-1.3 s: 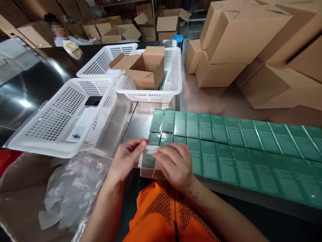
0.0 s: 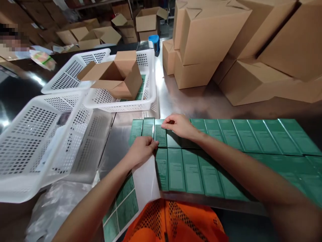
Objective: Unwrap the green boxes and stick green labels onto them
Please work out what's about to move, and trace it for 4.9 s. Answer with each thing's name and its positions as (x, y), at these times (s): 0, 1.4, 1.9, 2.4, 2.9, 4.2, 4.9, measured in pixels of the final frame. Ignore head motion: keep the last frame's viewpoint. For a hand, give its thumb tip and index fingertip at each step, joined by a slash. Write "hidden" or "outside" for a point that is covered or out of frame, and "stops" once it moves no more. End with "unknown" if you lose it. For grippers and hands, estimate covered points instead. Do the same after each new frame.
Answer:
white backing sheet of green labels: (135, 195) (125, 174) (107, 174) (97, 193) (108, 193) outside outside
green label: hidden (132, 190) (123, 188) (122, 201) outside (175, 173) (175, 174)
left hand: (159, 141)/(155, 150) (94, 128)/(103, 134) (85, 189)/(74, 159) (71, 212)/(63, 218) (89, 182)/(87, 179) (170, 181)/(166, 192) (170, 181)/(166, 191)
right hand: (162, 125)/(162, 127) (137, 193)/(149, 150) (129, 178)/(124, 168) (133, 192)/(129, 185) outside (177, 160)/(179, 162) (177, 161)/(179, 162)

